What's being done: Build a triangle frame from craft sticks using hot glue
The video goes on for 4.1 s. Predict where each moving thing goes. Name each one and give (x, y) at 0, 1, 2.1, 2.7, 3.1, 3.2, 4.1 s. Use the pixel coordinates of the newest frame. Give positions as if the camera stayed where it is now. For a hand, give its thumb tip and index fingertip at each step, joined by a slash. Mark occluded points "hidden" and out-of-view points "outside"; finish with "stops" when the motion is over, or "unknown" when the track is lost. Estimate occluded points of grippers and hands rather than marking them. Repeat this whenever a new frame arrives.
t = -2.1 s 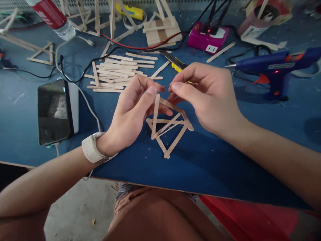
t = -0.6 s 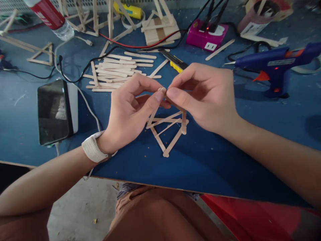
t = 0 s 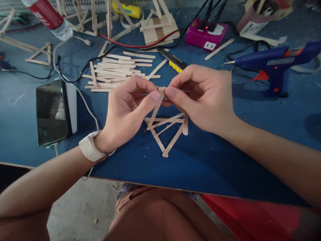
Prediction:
craft stick triangle frame: (167, 123) (160, 125) stops
left hand: (167, 91)/(159, 99) (164, 89)/(159, 91) (160, 86)/(155, 96) (163, 86)/(156, 96) (164, 88)/(156, 99) (164, 88)/(155, 99) (169, 83)/(156, 97)
right hand: (156, 93)/(168, 96) (153, 102)/(164, 98) (154, 99)/(163, 94) (164, 88)/(166, 92) (157, 90)/(165, 96) (154, 92)/(165, 97) (153, 92)/(159, 93)

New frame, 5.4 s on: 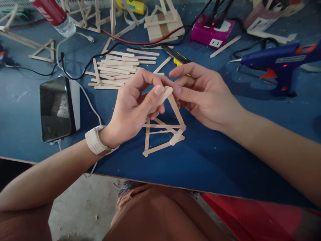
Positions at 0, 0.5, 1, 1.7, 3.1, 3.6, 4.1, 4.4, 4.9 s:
left hand: (174, 82)/(161, 94) (176, 89)/(165, 100) (188, 90)/(165, 102) (175, 89)/(167, 100) (179, 88)/(164, 100) (184, 90)/(166, 101) (182, 87)/(164, 100) (175, 84)/(163, 100) (174, 81)/(164, 97)
right hand: (169, 93)/(168, 78) (165, 97)/(168, 82) (164, 90)/(170, 82) (253, 96)/(264, 105) unknown

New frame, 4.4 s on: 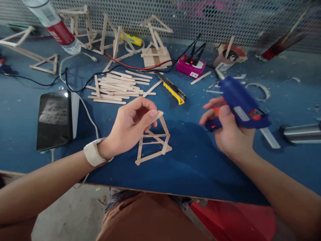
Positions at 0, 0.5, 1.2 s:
blue hot glue gun: (238, 106) (210, 137) (190, 130)
right hand: (215, 104)/(210, 107) (189, 144)/(190, 139) (178, 138)/(183, 137)

